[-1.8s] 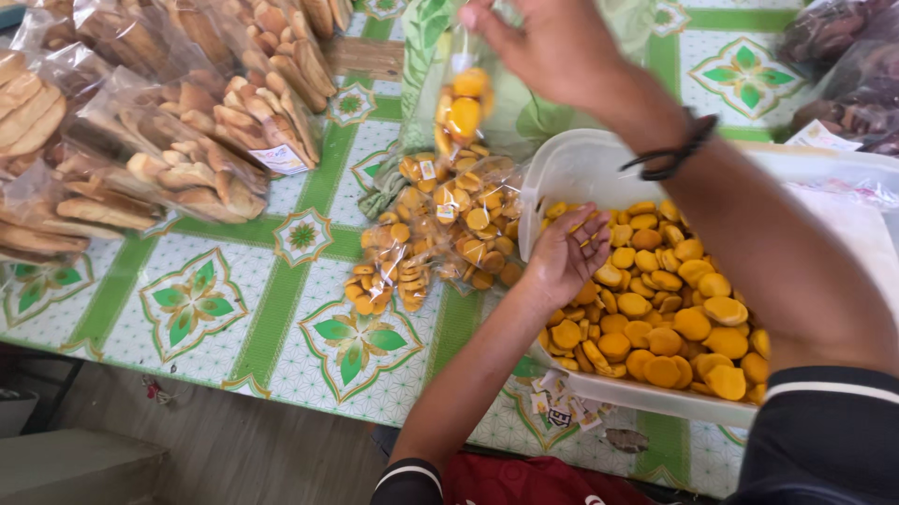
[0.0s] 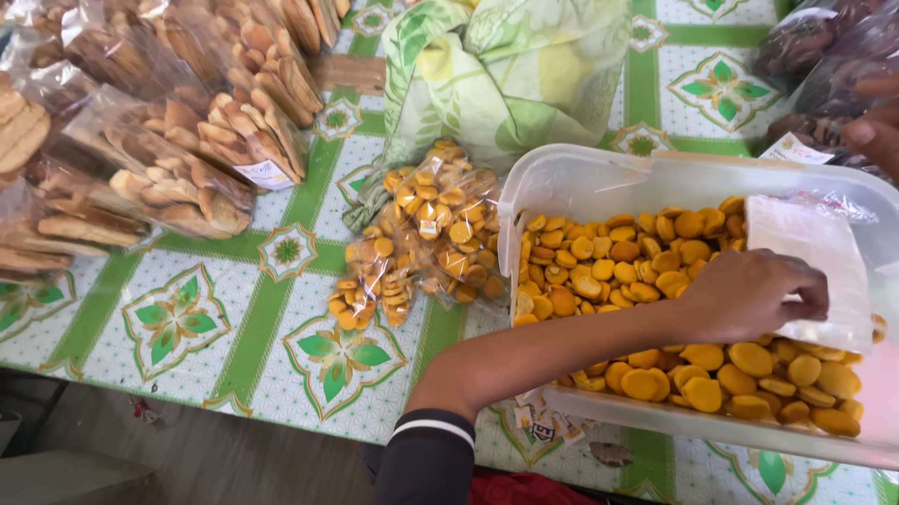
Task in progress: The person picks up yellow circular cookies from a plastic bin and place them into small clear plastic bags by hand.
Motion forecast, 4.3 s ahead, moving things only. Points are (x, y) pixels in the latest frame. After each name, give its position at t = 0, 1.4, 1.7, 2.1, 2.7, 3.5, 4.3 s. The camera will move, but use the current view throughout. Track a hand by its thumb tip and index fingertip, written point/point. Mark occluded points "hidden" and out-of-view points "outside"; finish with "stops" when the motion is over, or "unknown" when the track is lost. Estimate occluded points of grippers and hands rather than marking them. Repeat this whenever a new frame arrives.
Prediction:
small clear plastic cookie bag: hidden (693, 178) (690, 155) (686, 189) (666, 160) (618, 130) (621, 141)
left hand: (820, 313)/(809, 302) (667, 178)/(661, 161) (652, 168)/(651, 153) (645, 167)/(656, 155) (624, 156)/(606, 132) (571, 156)/(578, 144) (577, 155)/(584, 149)

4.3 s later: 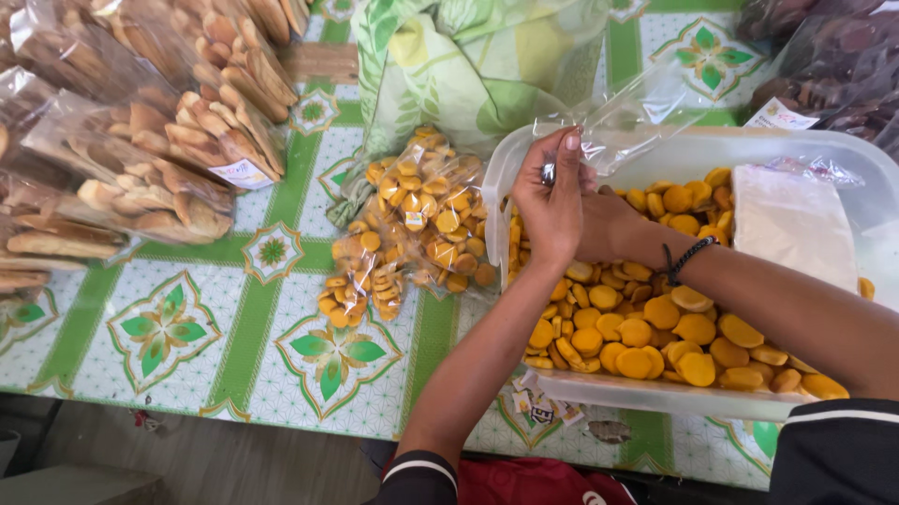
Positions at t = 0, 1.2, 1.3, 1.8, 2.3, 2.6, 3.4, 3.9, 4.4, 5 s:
small clear plastic cookie bag: (618, 123) (626, 120) (631, 117) (629, 117) (631, 123) (635, 123) (620, 106) (658, 143) (682, 134) (665, 139)
handful of yellow cookies: hidden hidden hidden (595, 260) (586, 264) (595, 268) (652, 178) (792, 86) (784, 86) (775, 120)
left hand: (573, 141)/(580, 134) (572, 138)/(582, 133) (572, 138)/(583, 133) (569, 139)/(580, 134) (570, 142)/(582, 137) (571, 142)/(582, 140) (552, 141)/(567, 135) (597, 148)/(608, 139) (616, 153)/(622, 132) (646, 173)/(604, 134)
right hand: (556, 247)/(553, 214) (579, 258)/(573, 251) (585, 260)/(570, 253) (605, 290)/(569, 241) (583, 282)/(564, 250) (595, 288)/(566, 258) (651, 191)/(633, 160) (797, 99)/(786, 55) (797, 90)/(786, 37) (768, 132)/(761, 92)

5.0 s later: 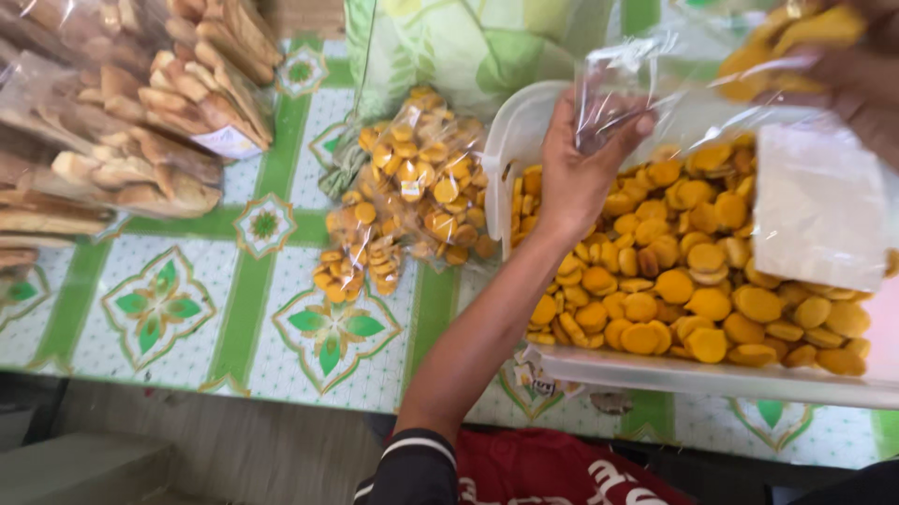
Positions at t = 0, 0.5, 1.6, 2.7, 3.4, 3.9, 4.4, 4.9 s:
small clear plastic cookie bag: (660, 81) (667, 88) (666, 108) (668, 119) (658, 126) (698, 117) (681, 114) (679, 104)
handful of yellow cookies: (787, 53) (751, 65) (707, 96) (695, 117) (684, 116) (709, 110) (687, 100) (659, 118)
left hand: (638, 123)/(592, 78) (639, 118)/(663, 86) (660, 140)/(685, 115) (642, 118)/(669, 119) (631, 117)/(666, 122) (610, 130)/(637, 137) (607, 133)/(620, 146) (602, 118)/(636, 117)
right hand: (777, 69)/(773, 20) (764, 70)/(763, 22) (716, 102)/(691, 53) (705, 110)/(691, 78) (673, 109)/(669, 106) (759, 84)/(745, 76) (721, 70)/(710, 69) (707, 51)/(706, 25)

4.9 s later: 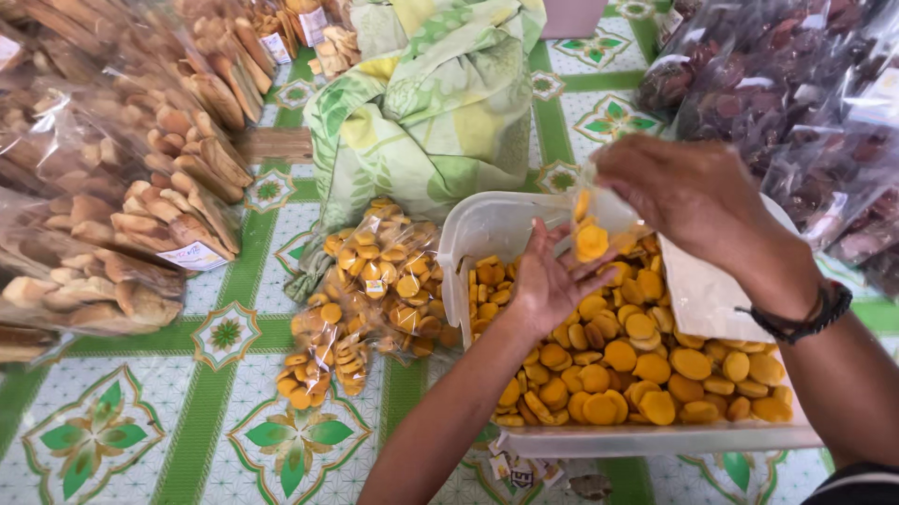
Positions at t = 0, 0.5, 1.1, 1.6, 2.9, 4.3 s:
small clear plastic cookie bag: (601, 222) (564, 201) (579, 204) (593, 225) (551, 214) (553, 214)
handful of yellow cookies: (589, 231) (544, 217) (555, 221) (568, 240) (535, 235) (535, 233)
round yellow cookie: hidden hidden (638, 168) (590, 221) (543, 214) (545, 214)
left hand: (548, 231)/(574, 231) (527, 222)/(524, 205) (535, 222)/(538, 204) (544, 209)/(573, 207) (514, 212)/(528, 197) (512, 210)/(528, 196)
right hand: (610, 188)/(605, 173) (602, 263)/(595, 243) (647, 182)/(663, 160) (644, 235)/(637, 179) (557, 311)/(555, 311) (575, 321)/(570, 320)

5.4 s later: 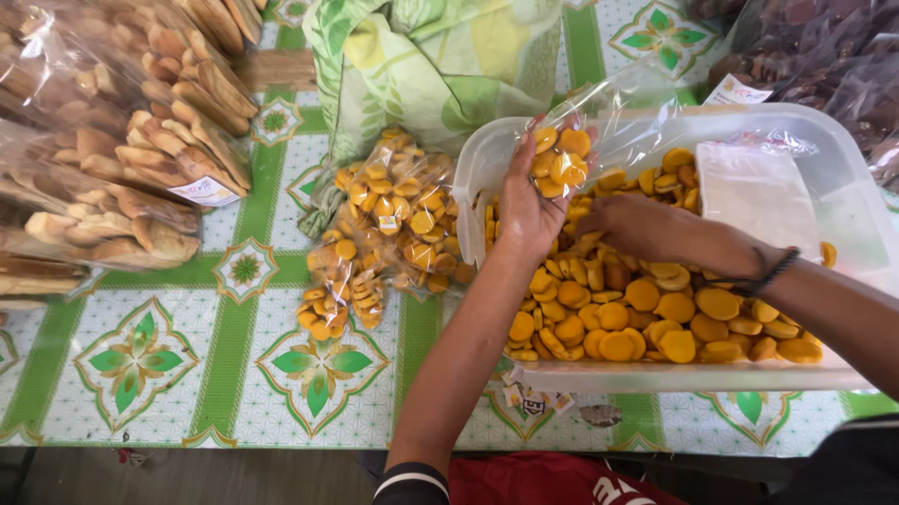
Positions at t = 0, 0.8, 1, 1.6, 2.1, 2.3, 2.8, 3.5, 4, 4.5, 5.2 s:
small clear plastic cookie bag: (583, 143) (595, 149) (587, 139) (588, 137) (586, 122) (576, 132) (581, 128) (578, 119) (579, 129) (578, 139) (590, 129)
handful of yellow cookies: (587, 236) (706, 82) (689, 78) (647, 81) (625, 69) (629, 72) (591, 106) hidden hidden hidden hidden
left hand: (524, 136)/(544, 114) (534, 135)/(554, 114) (521, 135)/(548, 113) (528, 134)/(569, 119) (524, 137)/(566, 125) (524, 139)/(564, 125) (532, 128)/(578, 123) (535, 114)/(574, 101) (540, 125)/(561, 114) (541, 133)/(558, 121) (555, 122)/(563, 98)
right hand: (606, 241)/(580, 234) (709, 85)/(693, 67) (687, 87)/(674, 68) (653, 75)/(625, 67) (620, 62)/(608, 72) (646, 51)/(621, 71) (614, 114)/(587, 77) (722, 115)/(715, 57) (618, 429)/(595, 401) (614, 396)/(588, 371) (765, 273)/(757, 274)

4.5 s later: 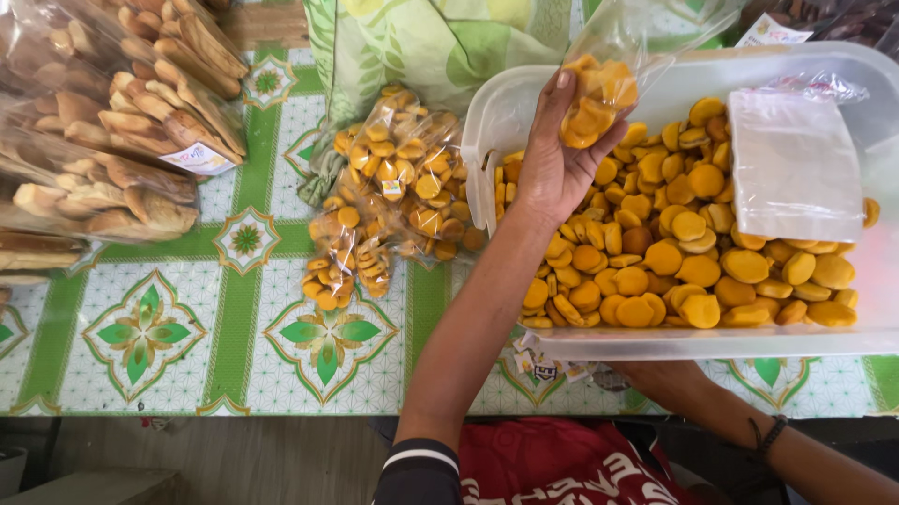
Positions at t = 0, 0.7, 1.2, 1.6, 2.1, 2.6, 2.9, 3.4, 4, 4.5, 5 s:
small clear plastic cookie bag: (604, 87) (618, 73) (627, 92) (602, 92) (380, 54) (472, 87) stops
empty clear plastic bag: hidden hidden hidden hidden hidden hidden hidden hidden (658, 150) (697, 105) (705, 91)
left hand: (562, 79)/(580, 66) (578, 67)/(587, 38) (614, 92)/(602, 48) (552, 80)/(589, 71) (600, 115)/(608, 110) (623, 102)/(627, 92) (767, 205)/(761, 192) (812, 195)/(787, 184) (702, 59)/(669, 88) (682, 76)/(686, 75) (682, 79)/(678, 51)
right hand: (626, 365)/(600, 340) (813, 240)/(802, 242) (660, 105)/(664, 75) (676, 87)/(682, 67) (481, 46)/(479, 47) (612, 17)/outside outside outside (699, 93)/(687, 84) (739, 50)/(762, 34) (774, 32)/(795, 3)

